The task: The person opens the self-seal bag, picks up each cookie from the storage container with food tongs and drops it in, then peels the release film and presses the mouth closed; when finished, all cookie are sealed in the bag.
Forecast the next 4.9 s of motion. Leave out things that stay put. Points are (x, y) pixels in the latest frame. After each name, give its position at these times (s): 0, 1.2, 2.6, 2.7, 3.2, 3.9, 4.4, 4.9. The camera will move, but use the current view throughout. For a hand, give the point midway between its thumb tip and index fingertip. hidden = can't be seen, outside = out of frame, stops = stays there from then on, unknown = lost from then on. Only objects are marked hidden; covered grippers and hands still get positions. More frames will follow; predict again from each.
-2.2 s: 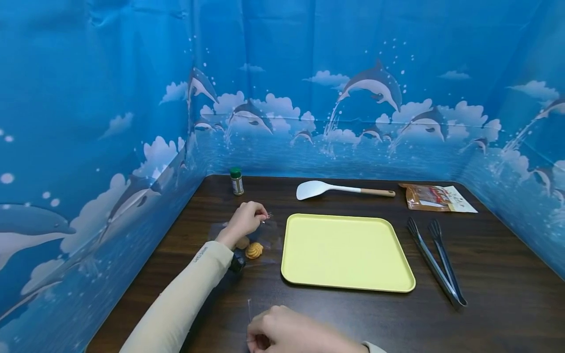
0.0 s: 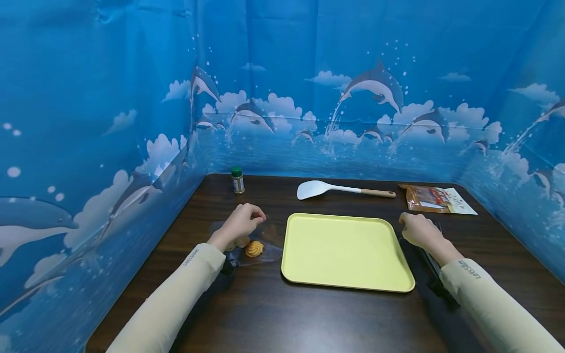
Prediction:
clear self-seal bag with cookies: (252, 244) (253, 238) (302, 221) (301, 224) (298, 229) (300, 232) (300, 231) (303, 228)
left hand: (257, 219) (254, 214) (269, 190) (267, 195) (265, 202) (266, 207) (272, 207) (278, 207)
right hand: (397, 227) (270, 246) (314, 203) (312, 206) (314, 205) (320, 208) (317, 210) (314, 205)

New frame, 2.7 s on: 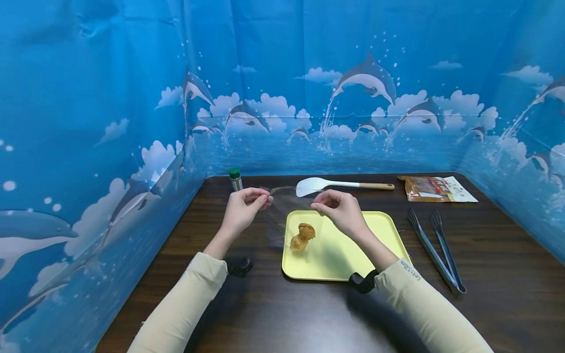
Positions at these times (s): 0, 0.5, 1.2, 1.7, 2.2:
left hand: (262, 195) (260, 201) (262, 206) (268, 206) (274, 206)

